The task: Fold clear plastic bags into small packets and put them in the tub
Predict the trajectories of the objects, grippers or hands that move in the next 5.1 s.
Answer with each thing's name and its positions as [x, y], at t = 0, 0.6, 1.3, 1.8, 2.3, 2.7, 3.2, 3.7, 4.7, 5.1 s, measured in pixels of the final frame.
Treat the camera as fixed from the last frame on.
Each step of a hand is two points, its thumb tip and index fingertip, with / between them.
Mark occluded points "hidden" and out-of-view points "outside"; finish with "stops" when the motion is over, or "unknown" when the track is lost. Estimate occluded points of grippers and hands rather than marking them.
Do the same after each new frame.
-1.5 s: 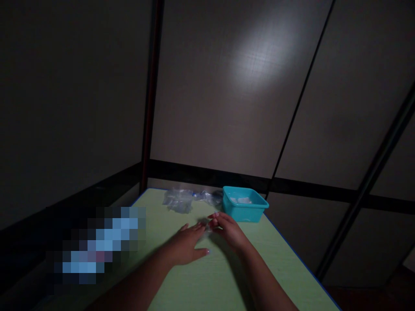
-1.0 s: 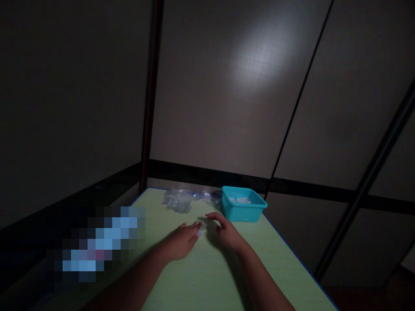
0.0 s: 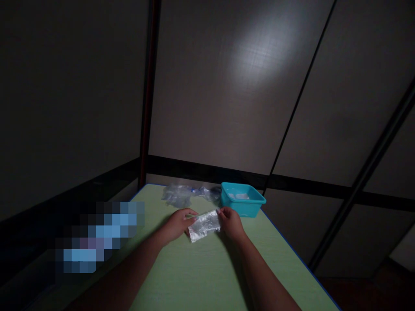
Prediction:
left hand: [199, 217]/[198, 218] [209, 253]/[217, 231] [207, 244]/[212, 239] [206, 246]/[213, 236] [204, 242]/[211, 239] [203, 241]/[211, 237] [206, 243]/[210, 241] [206, 238]/[212, 230] [193, 219]/[194, 219] [195, 226]/[197, 219]
right hand: [218, 210]/[218, 216] [216, 217]/[217, 222] [217, 217]/[217, 222] [212, 211]/[214, 221] [205, 240]/[205, 221] [206, 231]/[208, 224] [205, 230]/[203, 223] [210, 225]/[208, 214] [216, 240]/[204, 215] [209, 237]/[201, 216]

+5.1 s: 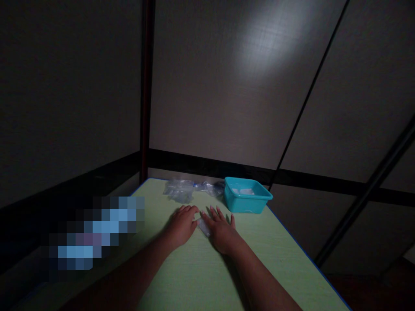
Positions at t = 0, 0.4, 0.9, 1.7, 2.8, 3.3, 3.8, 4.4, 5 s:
left hand: [197, 221]/[199, 214] [200, 223]/[199, 206] [199, 225]/[199, 205] [197, 224]/[195, 207] [191, 226]/[198, 214] [190, 223]/[196, 211] [190, 225]/[197, 217] [193, 224]/[195, 210] [212, 236]/[212, 215]
right hand: [211, 233]/[203, 212] [206, 228]/[200, 213] [218, 237]/[207, 210] [204, 231]/[208, 210] [198, 236]/[200, 210] [195, 258]/[191, 229] unknown

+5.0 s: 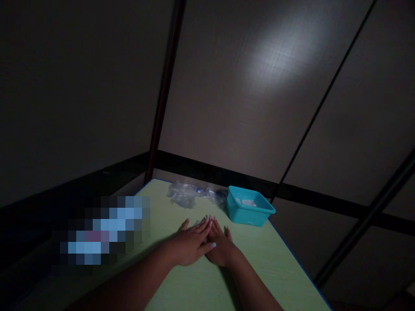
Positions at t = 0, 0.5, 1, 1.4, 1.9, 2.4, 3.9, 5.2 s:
clear plastic bag: [200, 233] [201, 232] [200, 233] [202, 235] [200, 234] [200, 231] [207, 216] [211, 210]
left hand: [215, 245]/[215, 224] [204, 231]/[200, 216] [196, 231]/[204, 219] [200, 239]/[202, 219] [201, 241]/[202, 220] [203, 215]/[203, 209] [203, 213]/[203, 215] [196, 209]/[194, 215]
right hand: [203, 247]/[203, 221] [200, 241]/[206, 220] [203, 238]/[206, 217] [217, 224]/[214, 225] [210, 226]/[210, 230] [209, 224]/[210, 227] [214, 217]/[216, 223] [220, 211]/[213, 211]

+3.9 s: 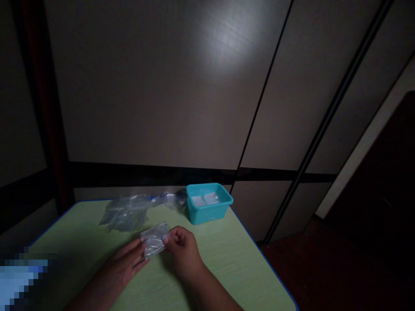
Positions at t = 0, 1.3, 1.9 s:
clear plastic bag: [155, 240] [158, 231] [211, 169]
left hand: [145, 241]/[152, 238] [139, 234]/[142, 239] [143, 237]/[145, 239]
right hand: [163, 239]/[168, 244] [169, 231]/[163, 229] [221, 172]/[214, 171]

